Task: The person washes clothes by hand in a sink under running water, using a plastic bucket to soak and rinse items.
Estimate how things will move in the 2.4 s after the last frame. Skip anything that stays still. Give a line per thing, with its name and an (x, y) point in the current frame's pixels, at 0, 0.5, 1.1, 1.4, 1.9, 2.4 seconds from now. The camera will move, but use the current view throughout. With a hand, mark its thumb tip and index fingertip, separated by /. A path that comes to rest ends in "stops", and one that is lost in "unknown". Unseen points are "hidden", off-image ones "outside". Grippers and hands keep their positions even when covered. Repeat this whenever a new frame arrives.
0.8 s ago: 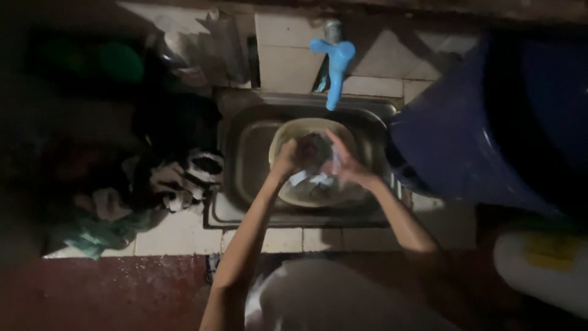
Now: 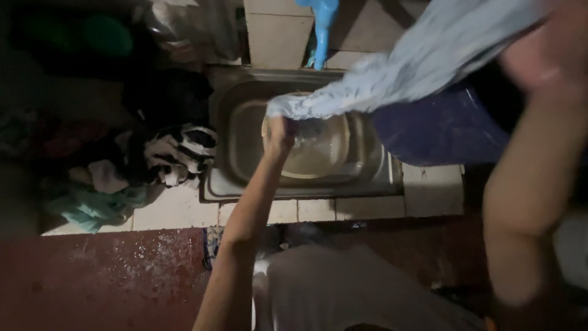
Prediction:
light blue garment: (409, 74) (302, 99) (306, 115) (294, 137) (324, 106) (319, 116)
left hand: (287, 107)/(296, 105) (289, 82)/(303, 82) (265, 128)/(287, 136) (284, 119)/(310, 122) (294, 96)/(307, 87) (335, 143)/(346, 133)

